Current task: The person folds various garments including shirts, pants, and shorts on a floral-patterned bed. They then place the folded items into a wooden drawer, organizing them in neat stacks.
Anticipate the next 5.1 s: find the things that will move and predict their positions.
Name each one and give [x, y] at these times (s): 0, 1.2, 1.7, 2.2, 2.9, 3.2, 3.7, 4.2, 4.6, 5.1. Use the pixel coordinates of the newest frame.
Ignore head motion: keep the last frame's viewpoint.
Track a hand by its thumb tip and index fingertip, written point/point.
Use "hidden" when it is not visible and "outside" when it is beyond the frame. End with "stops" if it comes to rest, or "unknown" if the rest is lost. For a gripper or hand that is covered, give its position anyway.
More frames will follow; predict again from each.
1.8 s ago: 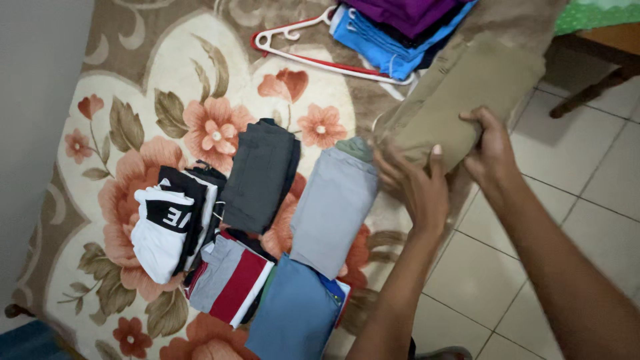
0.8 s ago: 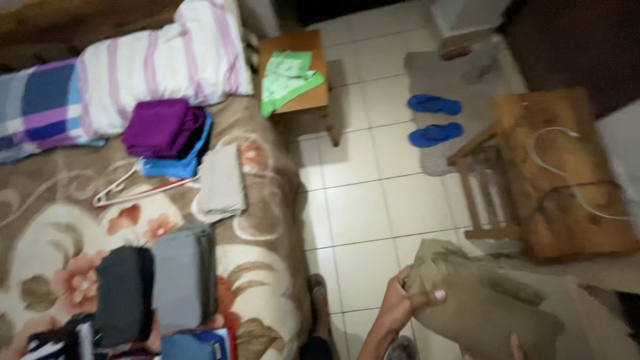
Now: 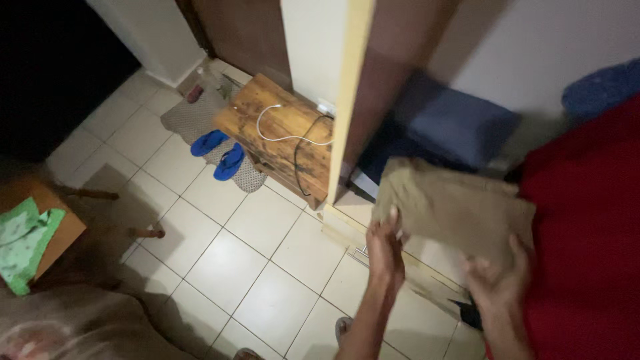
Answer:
folded khaki pants: [455, 212] [473, 115] [475, 113] [467, 114] [459, 123] stops
folded navy garment: [385, 152] [385, 152] [385, 152] [385, 152] [420, 187] [420, 187] [414, 185] [419, 185] [411, 185] [411, 185]
left hand: [395, 211]/[389, 202] [428, 125]/[396, 110] [450, 115]/[452, 98] [444, 120]/[448, 103] [386, 193]/[365, 191] [382, 172]/[372, 177] [380, 185]/[357, 195] [417, 174]/[417, 151] [418, 172]/[417, 149] [359, 239]/[349, 216]
right hand: [510, 235]/[500, 229] [494, 154]/[507, 163] [464, 124]/[468, 107] [463, 131]/[465, 116] [456, 204]/[467, 211] [454, 200]/[466, 201] [446, 196]/[477, 184] [426, 185]/[439, 167] [426, 184]/[439, 164] [363, 236]/[370, 209]

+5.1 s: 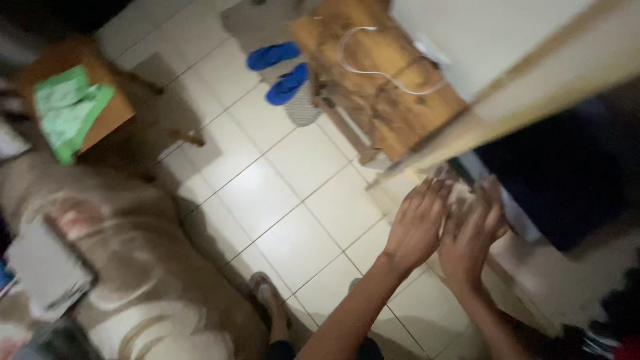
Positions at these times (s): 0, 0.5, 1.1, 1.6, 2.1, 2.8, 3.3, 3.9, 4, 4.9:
folded cream pants: [50, 268] [50, 268] [50, 268] [42, 256] [55, 244] [345, 232] [563, 237] outside outside outside
left hand: [447, 211]/[446, 181] [215, 249]/[202, 225] [101, 270]/[102, 269] [92, 259]/[106, 258] [94, 267]/[106, 257] [296, 255]/[293, 212] [495, 240]/[461, 193] [630, 63]/[611, 63] [607, 69]/[576, 75] [626, 92]/outside
right hand: [454, 210]/[479, 183] [218, 244]/[214, 218] [114, 235]/[119, 234] [80, 240]/[88, 239] [103, 196]/[114, 200] [410, 248]/[406, 233] [614, 280]/[591, 264] outside outside [636, 97]/outside

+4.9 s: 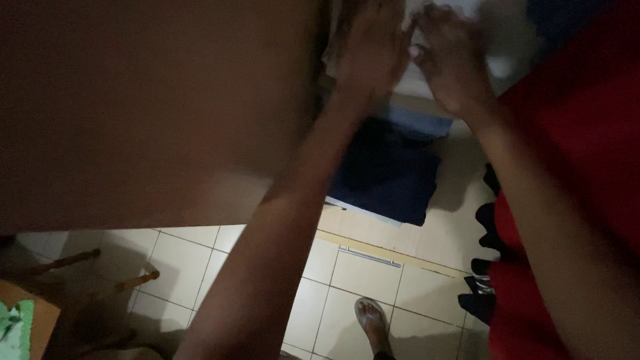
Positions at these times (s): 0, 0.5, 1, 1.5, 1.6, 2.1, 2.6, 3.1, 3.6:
folded cream pants: [410, 52] [414, 48] [404, 51] [412, 37] [412, 37] hidden hidden hidden hidden
left hand: [409, 48]/[400, 14] [401, 32]/outside [394, 44]/[384, 2] [376, 156]/[371, 116] [378, 195]/[370, 156] outside outside outside outside
right hand: [415, 53]/[422, 19] [421, 54]/[417, 21] [413, 58]/[409, 23] [390, 102]/[407, 59] [365, 156]/[379, 111] outside outside outside outside

